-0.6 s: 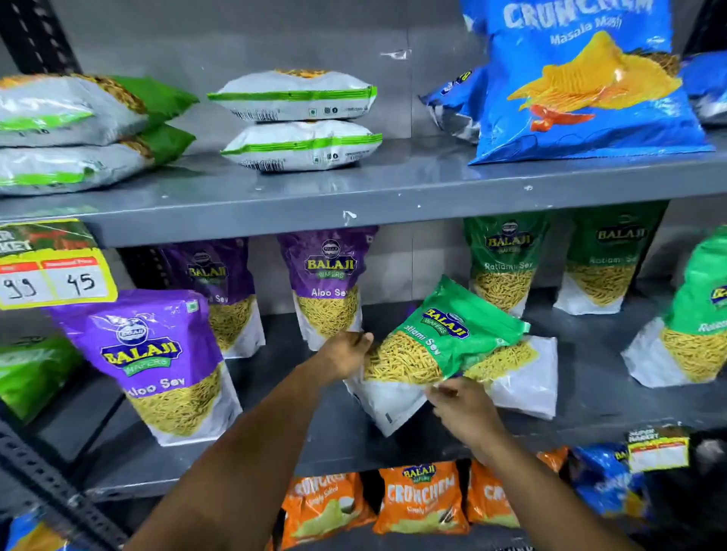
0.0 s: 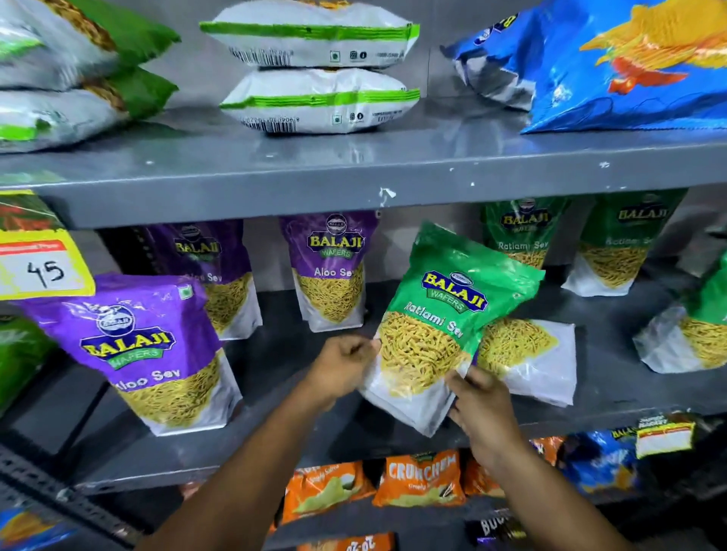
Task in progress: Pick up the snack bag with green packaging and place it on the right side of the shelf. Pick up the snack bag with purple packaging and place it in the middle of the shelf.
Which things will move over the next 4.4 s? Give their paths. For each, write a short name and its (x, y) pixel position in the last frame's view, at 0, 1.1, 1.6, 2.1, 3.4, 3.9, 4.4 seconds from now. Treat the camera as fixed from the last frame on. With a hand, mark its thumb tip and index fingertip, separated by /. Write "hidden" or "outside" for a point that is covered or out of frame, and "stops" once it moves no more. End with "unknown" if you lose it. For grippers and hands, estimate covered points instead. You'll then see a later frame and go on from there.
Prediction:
green Balaji Ratlami Sev bag: (436, 324) (623, 296) (621, 313) (628, 328) stops
purple Balaji Aloo Sev bag: (502, 350) (502, 350) (502, 350) (502, 350) (464, 326) (456, 305) (374, 303)
left hand: (380, 339)/(377, 363) (630, 365)/(637, 349) (609, 374)/(588, 345) (617, 411)/(620, 385) (442, 369)/(447, 364) (409, 339)/(430, 342) (325, 331)/(342, 330)
right hand: (446, 373)/(440, 379) (658, 297)/(645, 288) (630, 325)/(624, 309) (682, 375)/(672, 355) (498, 318)/(512, 338) (492, 328)/(478, 321) (410, 331)/(400, 328)

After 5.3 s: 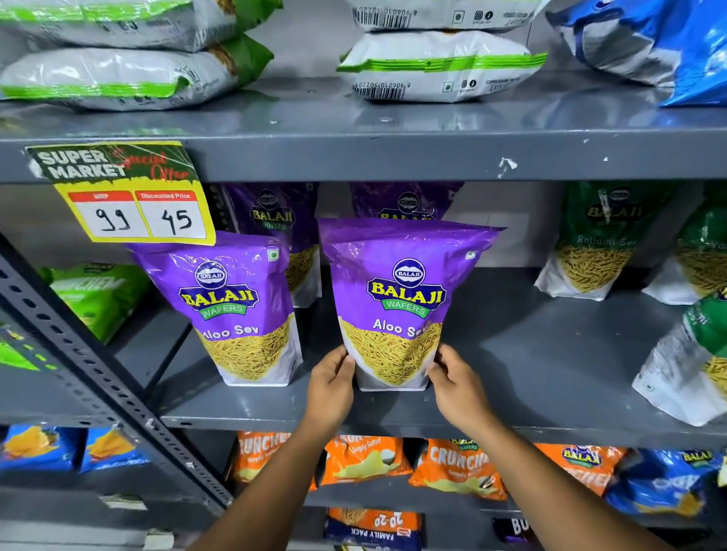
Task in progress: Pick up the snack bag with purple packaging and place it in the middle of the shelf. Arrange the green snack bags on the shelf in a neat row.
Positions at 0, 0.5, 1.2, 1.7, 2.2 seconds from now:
green Balaji Ratlami Sev bag: (695, 364) (695, 364) (719, 330) (645, 311) (631, 306)
left hand: (353, 356)/(368, 343) (428, 417)/(408, 376) (704, 379)/(716, 374) (634, 347)/(643, 344) (616, 340)/(616, 329)
right hand: (432, 361)/(422, 351) (533, 382)/(527, 362) outside (696, 389)/(670, 366) (685, 384)/(661, 363)

